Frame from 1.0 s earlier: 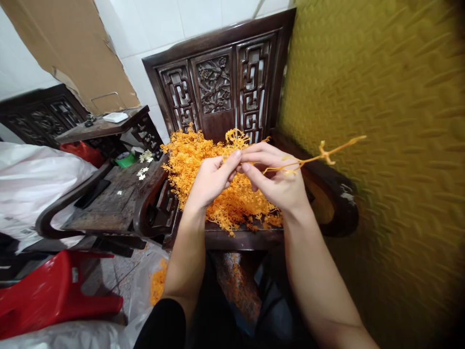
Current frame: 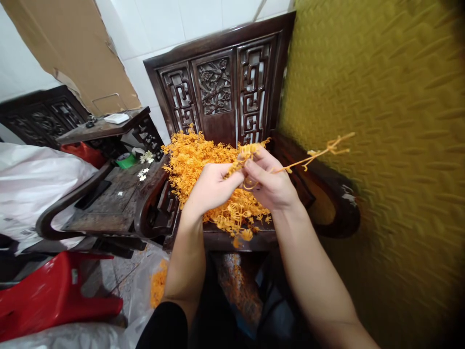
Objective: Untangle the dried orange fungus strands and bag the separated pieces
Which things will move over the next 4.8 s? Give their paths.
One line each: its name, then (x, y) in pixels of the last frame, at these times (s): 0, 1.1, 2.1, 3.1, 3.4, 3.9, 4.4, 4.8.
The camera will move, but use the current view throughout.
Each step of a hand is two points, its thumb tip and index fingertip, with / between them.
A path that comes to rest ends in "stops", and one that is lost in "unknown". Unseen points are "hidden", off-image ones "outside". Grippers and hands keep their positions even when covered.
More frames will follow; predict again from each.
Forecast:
branching orange strand: (265, 172) (262, 169) (277, 167) (260, 175) (267, 178) (270, 174) (268, 169) (270, 169)
left hand: (246, 170)/(231, 185) (246, 162)/(237, 183) (225, 153)/(238, 161) unknown
right hand: (243, 159)/(244, 157) (239, 155)/(241, 170) (261, 146)/(254, 150) (234, 166)/(232, 169) (245, 168)/(245, 175) (243, 164)/(243, 170) (243, 152)/(243, 160) (234, 164)/(236, 161)

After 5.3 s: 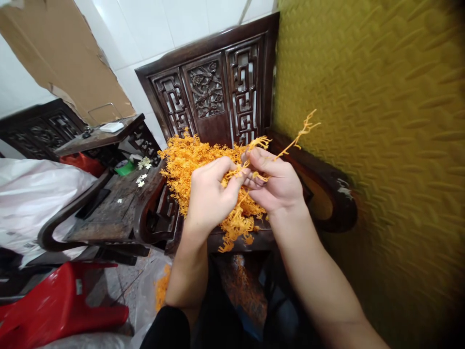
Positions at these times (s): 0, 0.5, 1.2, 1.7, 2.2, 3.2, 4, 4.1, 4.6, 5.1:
branching orange strand: (262, 170) (274, 168) (256, 174) (269, 170) (257, 162) (250, 146) (254, 166) (254, 165) (272, 188) (245, 200)
left hand: (250, 169)/(238, 182) (230, 168)/(231, 170) (220, 150)/(217, 160) (197, 151)/(197, 146) (250, 187)/(243, 194) (224, 163)/(220, 169) (217, 165)/(220, 164) (214, 161)/(218, 159) (208, 162)/(219, 158) (214, 164)/(225, 159)
right hand: (246, 150)/(250, 160) (251, 156)/(254, 165) (225, 167)/(231, 174) (307, 121)/(267, 134) (264, 156)/(251, 119) (232, 157)/(230, 160) (236, 159)/(230, 158) (238, 157)/(229, 156) (264, 151)/(259, 153) (220, 169)/(225, 168)

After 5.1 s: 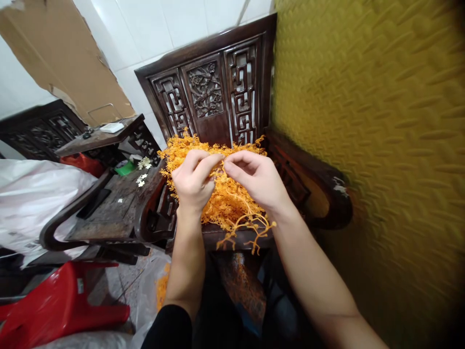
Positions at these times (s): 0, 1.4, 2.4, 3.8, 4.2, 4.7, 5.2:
branching orange strand: (243, 199) (242, 200) (240, 172) (255, 173) (244, 169) (243, 172) (241, 174)
handful of orange florets: hidden hidden hidden (207, 166) (209, 169) (208, 174) (197, 166)
left hand: (213, 163)/(224, 158) (191, 153)/(182, 168) unknown
right hand: (219, 168)/(224, 167) (226, 178)/(230, 183) (233, 157)/(234, 161) (247, 148)/(251, 152) (237, 150)/(242, 154) (240, 148)/(242, 155) (236, 152)/(240, 158)

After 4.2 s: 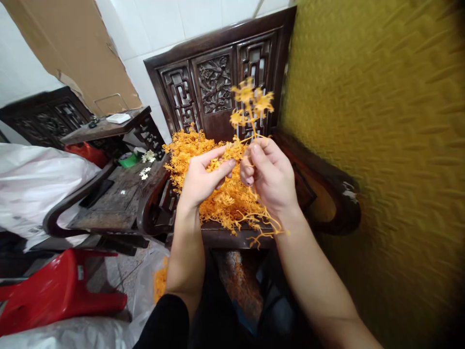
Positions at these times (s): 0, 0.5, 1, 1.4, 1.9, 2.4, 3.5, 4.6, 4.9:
branching orange strand: (254, 167) (253, 169) (251, 171) (252, 172) (250, 178) (262, 173) (280, 175) (273, 181) (263, 186)
handful of orange florets: (217, 165) (216, 170) (204, 162) (205, 160) (206, 161) (206, 162) (200, 169) (167, 156) (204, 160)
left hand: (240, 161)/(236, 153) (241, 167)/(236, 172) (216, 161)/(225, 154) (230, 153)/(226, 148) (243, 161)/(239, 164) (222, 155)/(225, 138) (230, 156)/(223, 165) (193, 141)/(187, 157) (221, 147)/(218, 158)
right hand: (250, 146)/(252, 151) (253, 144)/(253, 152) (248, 148)/(250, 155) (242, 155)/(244, 154) (238, 151)/(239, 157) (264, 141)/(256, 145) (277, 134)/(280, 146) (268, 146)/(273, 156) (246, 163)/(254, 174)

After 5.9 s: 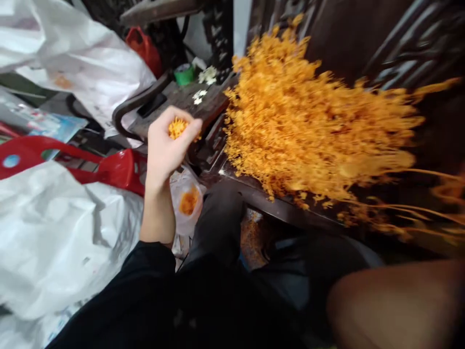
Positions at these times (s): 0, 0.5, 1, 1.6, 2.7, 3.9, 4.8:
branching orange strand: hidden hidden hidden outside (448, 106) (418, 101) outside
handful of orange florets: (178, 128) (174, 195) hidden hidden hidden hidden hidden
left hand: (201, 122)/(191, 129) (175, 183)/(173, 184) (223, 181)/(224, 174) outside outside (401, 95)/(373, 126) (430, 39)/(418, 64)

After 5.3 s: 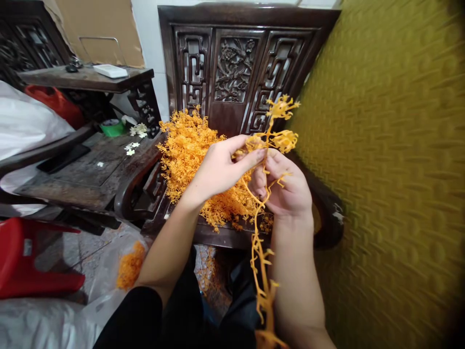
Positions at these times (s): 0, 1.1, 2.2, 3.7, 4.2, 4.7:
branching orange strand: (263, 199) (282, 193) (283, 201) (280, 223) (285, 229) (297, 248)
handful of orange florets: (237, 155) (238, 185) (247, 170) (240, 171) (242, 162) (182, 124)
left hand: (268, 150)/(262, 156) (253, 183)/(243, 198) (264, 164)/(258, 177) (271, 175)/(267, 167) (282, 156)/(262, 166) (210, 105)/(202, 129)
right hand: (266, 157)/(260, 162) (298, 144)/(299, 157) (301, 146)/(302, 166) (246, 187)/(269, 197) (253, 185)/(281, 199) (246, 207)/(267, 216)

